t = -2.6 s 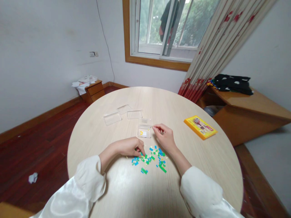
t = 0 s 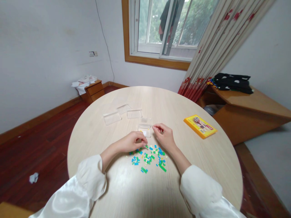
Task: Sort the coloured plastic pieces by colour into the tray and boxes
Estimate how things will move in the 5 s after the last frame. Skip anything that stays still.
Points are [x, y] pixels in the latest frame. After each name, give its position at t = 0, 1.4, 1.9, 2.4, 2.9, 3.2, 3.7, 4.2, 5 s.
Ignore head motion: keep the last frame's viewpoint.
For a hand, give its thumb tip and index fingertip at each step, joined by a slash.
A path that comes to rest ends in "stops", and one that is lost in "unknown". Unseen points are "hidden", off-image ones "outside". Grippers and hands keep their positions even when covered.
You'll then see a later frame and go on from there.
left hand: [145, 145]/[147, 147] [137, 128]/[139, 127] [138, 127]/[133, 112] [138, 127]/[134, 112] [138, 127]/[134, 113] [138, 127]/[134, 113] [137, 127]/[134, 113] [137, 127]/[135, 113] [144, 136]/[144, 139]
right hand: [154, 128]/[152, 129] [153, 128]/[152, 130] [156, 140]/[157, 143] [160, 152]/[159, 155] [162, 152]/[157, 152] [160, 153]/[156, 154] [156, 130]/[155, 132] [153, 127]/[155, 115] [154, 130]/[151, 129]

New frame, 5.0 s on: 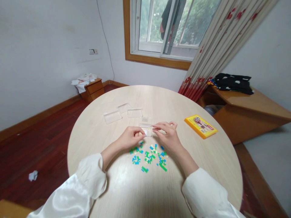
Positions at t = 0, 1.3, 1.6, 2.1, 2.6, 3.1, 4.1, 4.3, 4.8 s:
left hand: [145, 135]/[145, 138] [141, 128]/[141, 123] [140, 126]/[140, 123] [140, 124]/[140, 121] [140, 125]/[140, 121] [140, 125]/[140, 121] [139, 124]/[140, 121] [140, 124]/[140, 121] [157, 149]/[156, 150]
right hand: [155, 129]/[152, 127] [157, 127]/[155, 128] [157, 127]/[155, 128] [156, 129]/[153, 130] [156, 145]/[159, 147] [166, 158]/[163, 160] [154, 126]/[154, 117] [155, 126]/[159, 114] [159, 124]/[157, 126]

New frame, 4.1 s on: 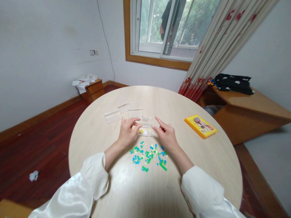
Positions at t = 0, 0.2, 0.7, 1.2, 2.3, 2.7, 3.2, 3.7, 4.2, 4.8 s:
left hand: [140, 124]/[141, 121] [140, 124]/[140, 121] [157, 149]/[156, 150] [166, 166]/[164, 167] [158, 148]/[159, 150] [141, 125]/[141, 127] [139, 122]/[139, 126] [137, 121]/[138, 124] [143, 137]/[138, 111] [141, 134]/[144, 125]
right hand: [154, 126]/[154, 118] [155, 126]/[159, 114] [159, 124]/[157, 126] [158, 124]/[157, 126] [159, 124]/[158, 126] [158, 124]/[157, 126] [159, 124]/[158, 126] [158, 125]/[157, 127] [148, 138]/[158, 115] [149, 132]/[147, 131]

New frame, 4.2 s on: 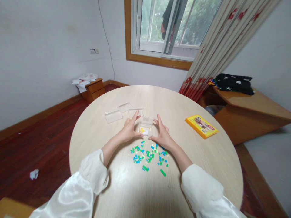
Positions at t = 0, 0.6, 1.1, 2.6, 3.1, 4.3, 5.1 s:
small clear hinged box: [145, 128] [145, 129] [145, 130] [171, 113] [160, 124] [169, 119] [174, 117]
left hand: [143, 136]/[138, 110] [142, 133]/[145, 124] [142, 131]/[147, 125] [133, 126]/[136, 120] [133, 126]/[137, 119] [132, 126]/[136, 121] [134, 124]/[135, 120]
right hand: [149, 137]/[159, 114] [149, 132]/[148, 131] [148, 134]/[145, 132] [167, 125]/[168, 117] [158, 127]/[163, 115] [166, 127]/[167, 119] [167, 126]/[173, 116]

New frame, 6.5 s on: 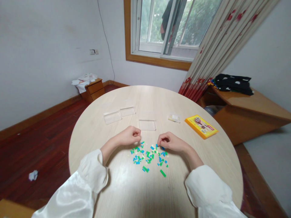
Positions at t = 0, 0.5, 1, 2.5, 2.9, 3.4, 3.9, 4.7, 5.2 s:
small blue plastic piece: [157, 145] [155, 137] [157, 136] hidden hidden [156, 136] stops
left hand: [137, 139]/[136, 141] [136, 142]/[142, 145] [136, 138]/[143, 141] [143, 150]/[144, 145] [142, 143]/[142, 144] [140, 145]/[142, 147] [141, 142]/[142, 145] [143, 140]/[141, 143] [140, 145]/[142, 145]
right hand: [161, 145]/[159, 148] [162, 139]/[155, 139] [163, 138]/[156, 138] [152, 147]/[150, 146] [153, 146]/[151, 148] [161, 125]/[159, 127] [159, 122]/[156, 123] [159, 122]/[159, 113] [158, 122]/[159, 113]

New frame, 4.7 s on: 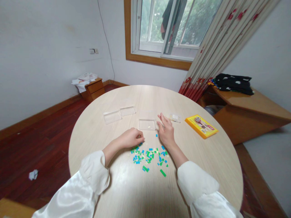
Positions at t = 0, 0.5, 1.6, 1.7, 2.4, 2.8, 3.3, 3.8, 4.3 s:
left hand: [143, 140]/[142, 143] [140, 145]/[143, 145] [142, 128]/[142, 129] [140, 124]/[141, 125] [145, 129]/[145, 131] [147, 147]/[148, 147] [148, 134]/[147, 136] [143, 122]/[140, 126] [147, 124]/[145, 130]
right hand: [159, 122]/[159, 113] [159, 122]/[159, 112] [157, 123]/[157, 114] [157, 123]/[157, 114] [157, 123]/[157, 114] [157, 123]/[156, 115] [157, 123]/[156, 115] [154, 125]/[151, 122] [146, 128]/[145, 130]

